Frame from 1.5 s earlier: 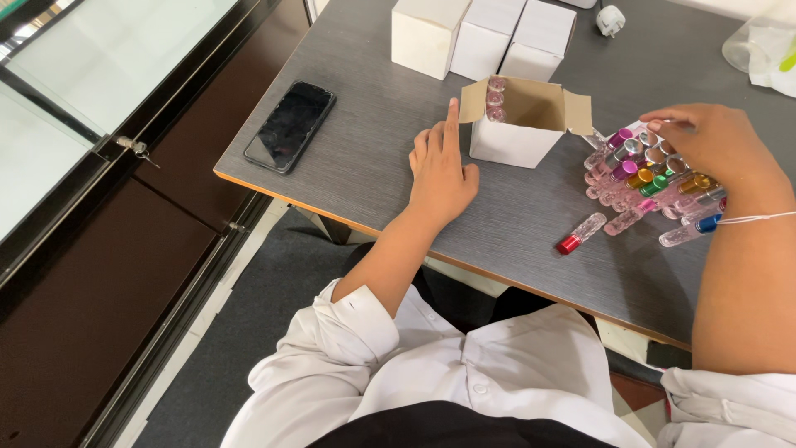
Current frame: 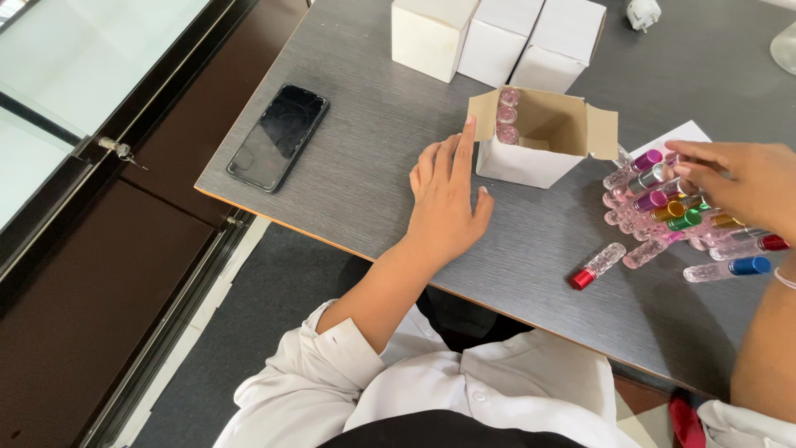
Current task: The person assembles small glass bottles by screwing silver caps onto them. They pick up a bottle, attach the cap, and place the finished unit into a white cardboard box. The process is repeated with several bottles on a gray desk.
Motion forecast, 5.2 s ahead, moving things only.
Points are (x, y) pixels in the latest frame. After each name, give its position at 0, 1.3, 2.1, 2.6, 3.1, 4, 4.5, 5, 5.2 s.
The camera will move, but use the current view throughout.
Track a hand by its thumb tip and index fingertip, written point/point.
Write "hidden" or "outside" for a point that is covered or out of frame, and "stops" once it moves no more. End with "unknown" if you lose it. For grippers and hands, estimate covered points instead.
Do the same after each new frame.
clear glass spray bottle with silver nozzle: hidden (702, 206) (615, 221) (604, 224) (650, 211) (666, 180) (653, 172) (653, 176) (638, 161)
silver bottle cap: hidden (713, 172) (615, 191) (598, 183) (607, 173) (624, 153) (621, 152) (611, 151) (597, 137)
left hand: (480, 194)/(469, 123) (672, 158)/(707, 111) (651, 195)/(689, 174) (649, 200)/(697, 217) (637, 118)/(637, 178) (671, 168)/(696, 138) (677, 161)/(688, 155) (677, 158)/(684, 154) (665, 143)/(656, 132)
right hand: (686, 160)/(672, 147) (762, 149)/(736, 161) (640, 213)/(637, 181) (631, 195)/(586, 232) (659, 217)/(641, 198) (637, 193)/(681, 182) (654, 191)/(626, 195) (677, 172)/(616, 199) (624, 191)/(638, 152)

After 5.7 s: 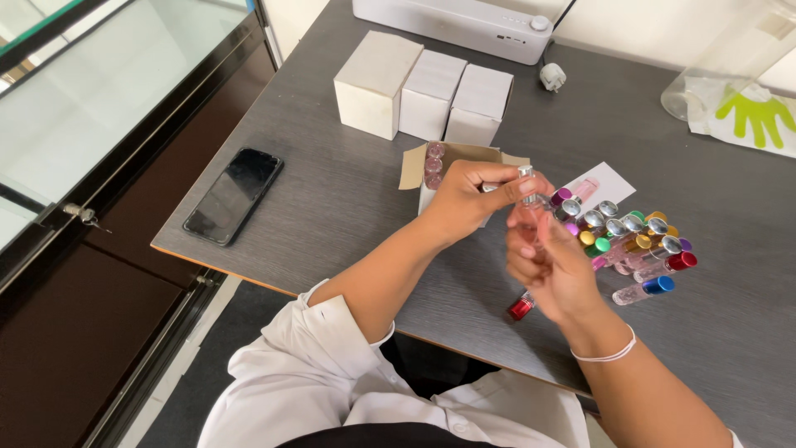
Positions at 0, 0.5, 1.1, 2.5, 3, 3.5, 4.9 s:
clear glass spray bottle with silver nozzle: (530, 199) (534, 198) (535, 195) (533, 198) (538, 202) (583, 202) (567, 207)
silver bottle cap: (490, 188) (498, 183) (504, 184) (506, 185) (502, 195) hidden (539, 191)
left hand: (544, 184)/(550, 178) (554, 174)/(553, 177) (562, 180)/(554, 191) (548, 178)/(552, 192) (550, 195)/(535, 199) (607, 186)/(602, 204) (586, 190)/(572, 204)
right hand: (546, 212)/(508, 221) (531, 222)/(526, 199) (541, 219)/(522, 199) (543, 219)/(508, 234) (521, 223)/(521, 210) (594, 210)/(552, 234) (529, 237)/(550, 254)

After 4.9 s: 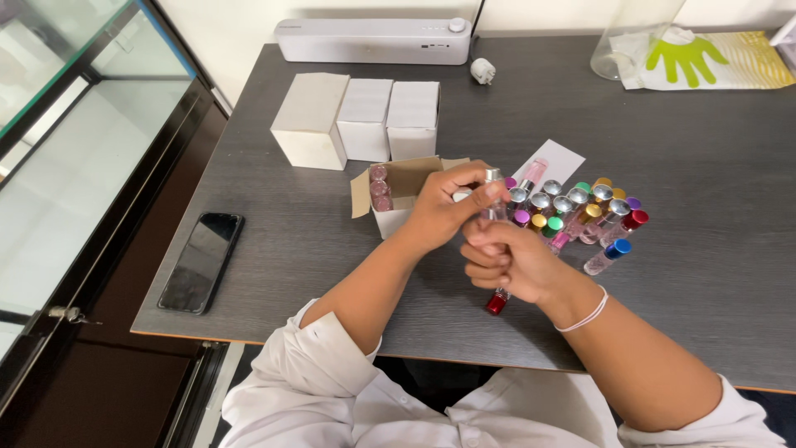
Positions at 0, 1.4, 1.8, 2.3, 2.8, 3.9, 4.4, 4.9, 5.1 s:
clear glass spray bottle with silver nozzle: (495, 203) (476, 204) (466, 216) (464, 209) (458, 204) (489, 176) (480, 180) (496, 174) (477, 172)
silver bottle cap: (461, 195) hidden hidden hidden hidden hidden hidden hidden (444, 222)
left hand: (501, 185)/(496, 200) (494, 181)/(503, 167) (483, 200)/(514, 197) (469, 186)/(498, 154) (459, 168)/(496, 167) (477, 163)/(491, 161) (477, 164)/(486, 162) (504, 200)/(514, 177) (474, 188)/(502, 182)
right hand: (472, 238)/(496, 249) (474, 215)/(477, 203) (467, 226)/(464, 228) (465, 229)/(466, 202) (465, 228)/(470, 217) (502, 198)/(491, 183) (511, 182)/(491, 233) (535, 201)/(488, 233) (561, 187)/(529, 207)

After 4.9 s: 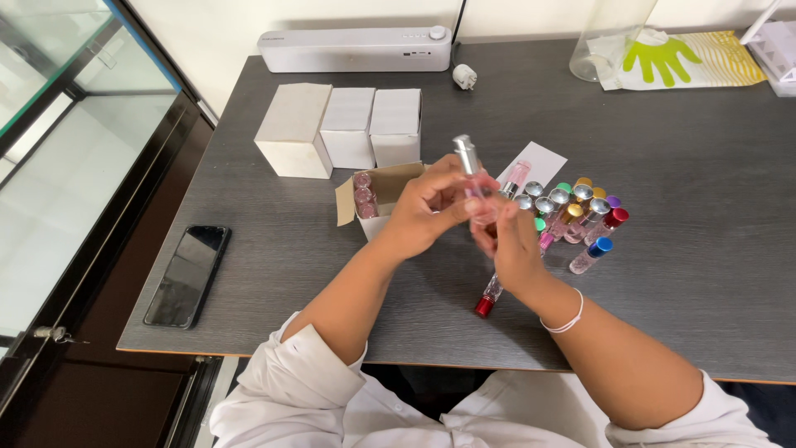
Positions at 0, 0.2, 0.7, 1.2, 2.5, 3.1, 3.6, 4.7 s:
clear glass spray bottle with silver nozzle: (476, 178) (456, 176) (485, 208) (505, 181) (509, 204) (515, 218) (518, 209) (528, 206)
silver bottle cap: hidden (426, 228) (444, 239) hidden (473, 253) (478, 263) hidden hidden
left hand: (484, 203)/(493, 180) (453, 192)/(482, 186) (466, 190)/(488, 232) (507, 206)/(500, 174) (495, 193)/(510, 235) (500, 194)/(498, 252) (525, 227)/(496, 226) (522, 217)/(521, 234)
right hand: (515, 203)/(473, 236) (539, 189)/(510, 209) (492, 198)/(481, 191) (512, 174)/(507, 165) (526, 186)/(515, 165) (533, 212)/(524, 157) (535, 192)/(523, 167) (545, 196)/(537, 165)

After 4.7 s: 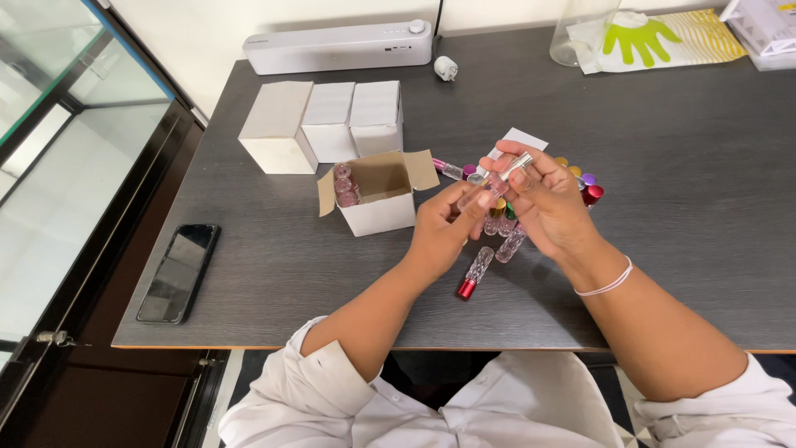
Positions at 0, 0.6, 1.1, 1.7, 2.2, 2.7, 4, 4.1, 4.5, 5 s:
clear glass spray bottle with silver nozzle: (495, 183) (501, 180) (503, 186) (512, 185) (512, 189) (511, 186) (514, 200) (511, 198) (503, 203) (498, 211)
left hand: (486, 192)/(489, 210) (493, 198)/(500, 204) (464, 183)/(516, 223) (500, 210)/(512, 198) (478, 194)/(520, 240) (503, 214)/(505, 209) (479, 187)/(515, 233) (479, 189)/(517, 243) (469, 183)/(481, 248) (470, 183)/(474, 237)
right hand: (510, 171)/(504, 143) (519, 166)/(511, 141) (525, 166)/(515, 144) (527, 166)/(516, 146) (533, 171)/(518, 150) (530, 171)/(516, 150) (537, 186)/(526, 164) (533, 189)/(522, 166) (523, 202)/(505, 183) (508, 217)/(495, 202)

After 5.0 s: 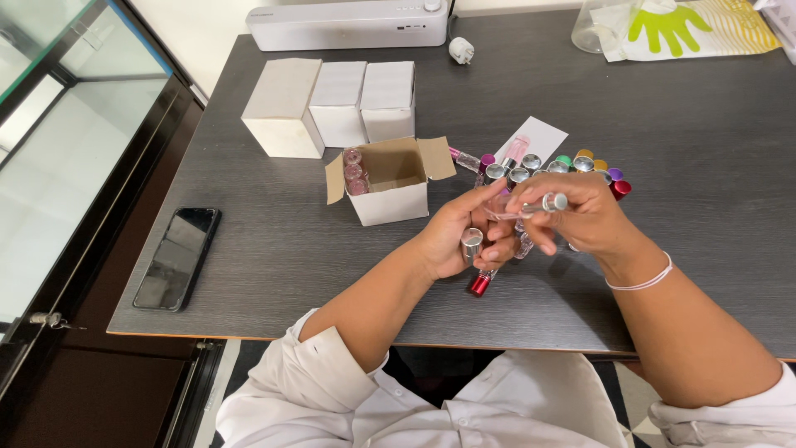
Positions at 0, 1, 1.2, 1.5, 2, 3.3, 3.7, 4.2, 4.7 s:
clear glass spray bottle with silver nozzle: (525, 207) (534, 186) (519, 200) (516, 190) (513, 185) (532, 187) (541, 184) (541, 188) (531, 185)
left hand: (495, 176)/(497, 234) (514, 201)/(522, 195) (489, 170)/(519, 212) (488, 170)/(506, 222) (487, 169)/(501, 218) (493, 173)/(513, 225) (513, 186)/(533, 214) (534, 217)/(514, 198) (494, 168)/(515, 221)
right hand: (535, 214)/(523, 197) (555, 184)/(548, 164) (539, 194)/(528, 174) (531, 188)/(526, 170) (528, 179)/(512, 160) (551, 185)/(534, 175) (556, 181)/(540, 174) (565, 180)/(545, 176) (558, 174)/(540, 170)

